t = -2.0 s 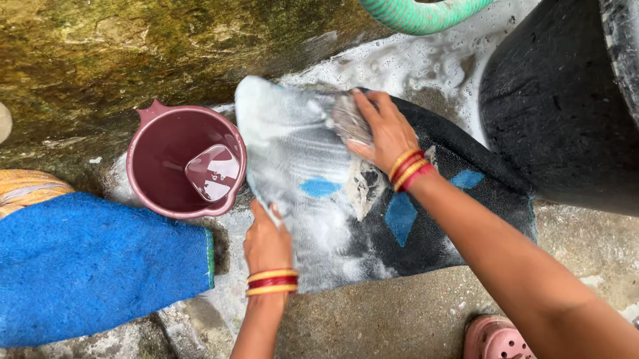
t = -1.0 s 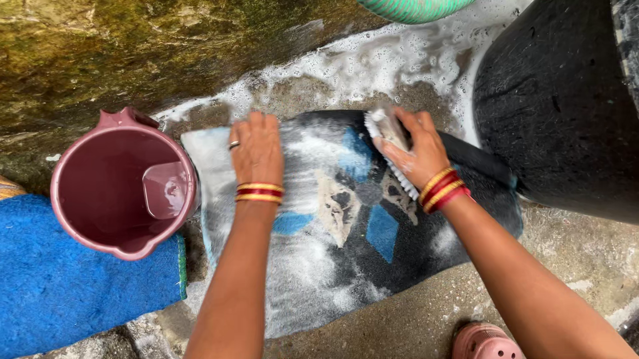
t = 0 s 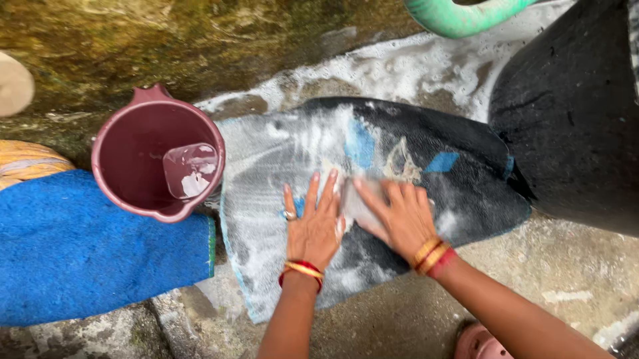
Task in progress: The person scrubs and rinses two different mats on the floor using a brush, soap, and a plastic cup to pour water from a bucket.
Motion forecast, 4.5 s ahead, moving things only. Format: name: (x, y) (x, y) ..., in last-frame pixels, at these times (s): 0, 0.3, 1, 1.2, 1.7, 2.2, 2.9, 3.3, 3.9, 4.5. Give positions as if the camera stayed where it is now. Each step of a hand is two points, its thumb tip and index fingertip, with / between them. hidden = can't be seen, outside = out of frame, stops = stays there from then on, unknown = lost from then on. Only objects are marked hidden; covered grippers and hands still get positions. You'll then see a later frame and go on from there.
wooden scrub brush: (367, 202) (367, 122) (367, 218) (352, 153) (345, 164) (347, 174) (332, 104) (343, 150) (351, 146) (340, 124)
left hand: (342, 214)/(337, 181) (340, 215)/(335, 180) (336, 219)/(320, 177) (338, 213)/(320, 178) (318, 210)/(309, 174) (319, 208)/(303, 173) (318, 207)/(301, 173) (312, 204)/(294, 171) (313, 204)/(297, 171) (307, 192)/(295, 170)
right hand: (358, 210)/(354, 169) (347, 139)/(348, 96) (348, 225)/(340, 187) (337, 172)/(327, 136) (330, 182)/(316, 146) (342, 189)/(319, 163) (319, 123)/(303, 81) (336, 171)/(313, 141) (347, 168)/(322, 143) (331, 149)/(314, 110)

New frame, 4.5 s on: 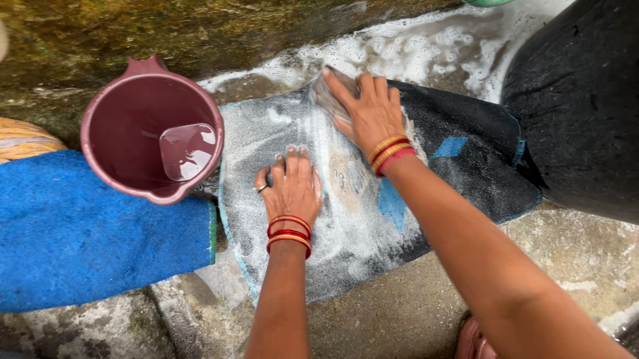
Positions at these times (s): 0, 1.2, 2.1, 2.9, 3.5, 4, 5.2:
wooden scrub brush: (349, 102) (354, 134) (359, 104) (355, 102) stops
maroon plastic mug: (153, 136) (153, 136) (153, 136) (341, 94) outside outside outside
left hand: (312, 172)/(301, 148) (316, 164)/(302, 130) (319, 163)/(305, 128) (308, 169)/(298, 163) outside outside outside
right hand: (338, 128)/(324, 85) (347, 155)/(328, 111) (342, 135)/(332, 88) (409, 170)/(425, 90) outside outside outside

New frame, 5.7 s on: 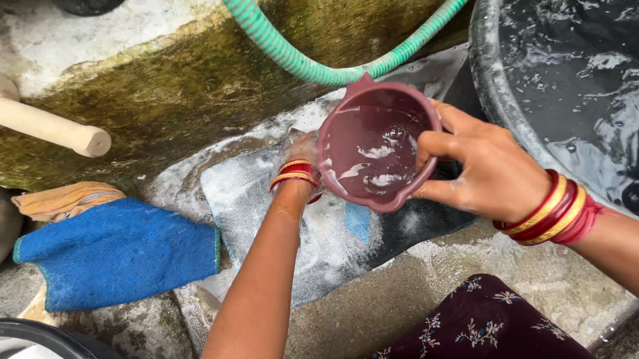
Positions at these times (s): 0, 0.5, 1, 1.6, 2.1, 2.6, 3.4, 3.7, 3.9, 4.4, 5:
wooden scrub brush: (298, 140) (298, 140) (298, 140) (298, 140) (298, 140) (311, 144) (318, 140) (315, 139) (313, 152) (327, 131) (327, 198)
maroon plastic mug: (378, 146) (363, 162) (263, 165) (230, 177) (241, 182) (211, 160) (179, 171) (174, 169) stops
left hand: (317, 143)/(326, 143) (324, 148)/(332, 146) (227, 155)/(230, 135) (210, 169)/(211, 144) (217, 174)/(220, 150) (191, 176)/(186, 161) (174, 204)/(171, 206) (294, 189)/(272, 167) (308, 192)/(286, 165) (309, 194)/(288, 168) (303, 193)/(288, 166)
right hand: (412, 194)/(423, 165) (393, 203)/(396, 171) (296, 193)/(300, 150) (245, 237)/(238, 212) (295, 233)/(300, 200) (308, 166)/(311, 132) (310, 156)/(302, 123) (309, 153)/(304, 121) (312, 173)/(301, 141) (327, 151)/(314, 123) (334, 206)/(314, 183)

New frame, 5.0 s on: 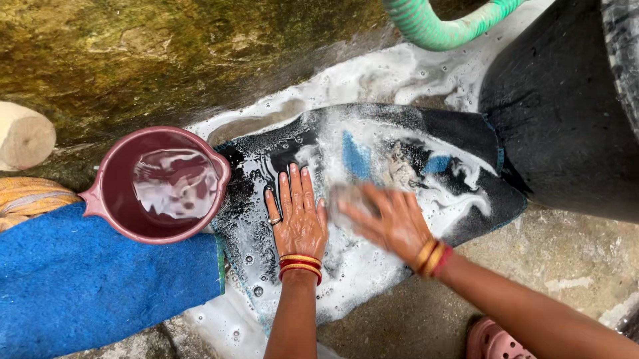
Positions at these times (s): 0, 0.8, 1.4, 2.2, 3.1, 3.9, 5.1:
dark mat with blue diamond pattern: (354, 199) (354, 199) (354, 199) (347, 199) (335, 204) (322, 219) (322, 215)
wooden scrub brush: (361, 207) (348, 106) (353, 114) (412, 230) (467, 283) (408, 167) (383, 198)
left hand: (323, 199)/(302, 166) (320, 198)/(303, 165) (313, 185)/(299, 153) (331, 121)/(328, 97) (322, 94)/(319, 98) (333, 206)/(323, 165) (310, 149)/(308, 120)
right hand: (358, 211)/(339, 187) (339, 136)/(325, 105) (343, 140)/(335, 105) (406, 224)/(424, 201) (472, 261)/(436, 262) (398, 175)/(420, 138) (387, 110)/(390, 111)

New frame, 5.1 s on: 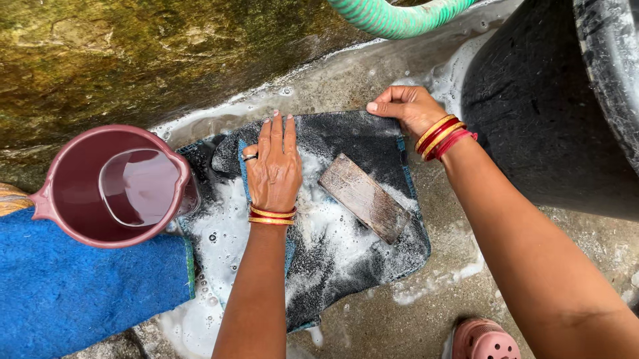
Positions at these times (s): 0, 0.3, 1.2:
left hand: (290, 148)/(287, 117) (293, 147)/(289, 120) (305, 152)/(291, 123)
right hand: (370, 107)/(374, 108) (360, 132)/(382, 137) (340, 144)/(337, 136)

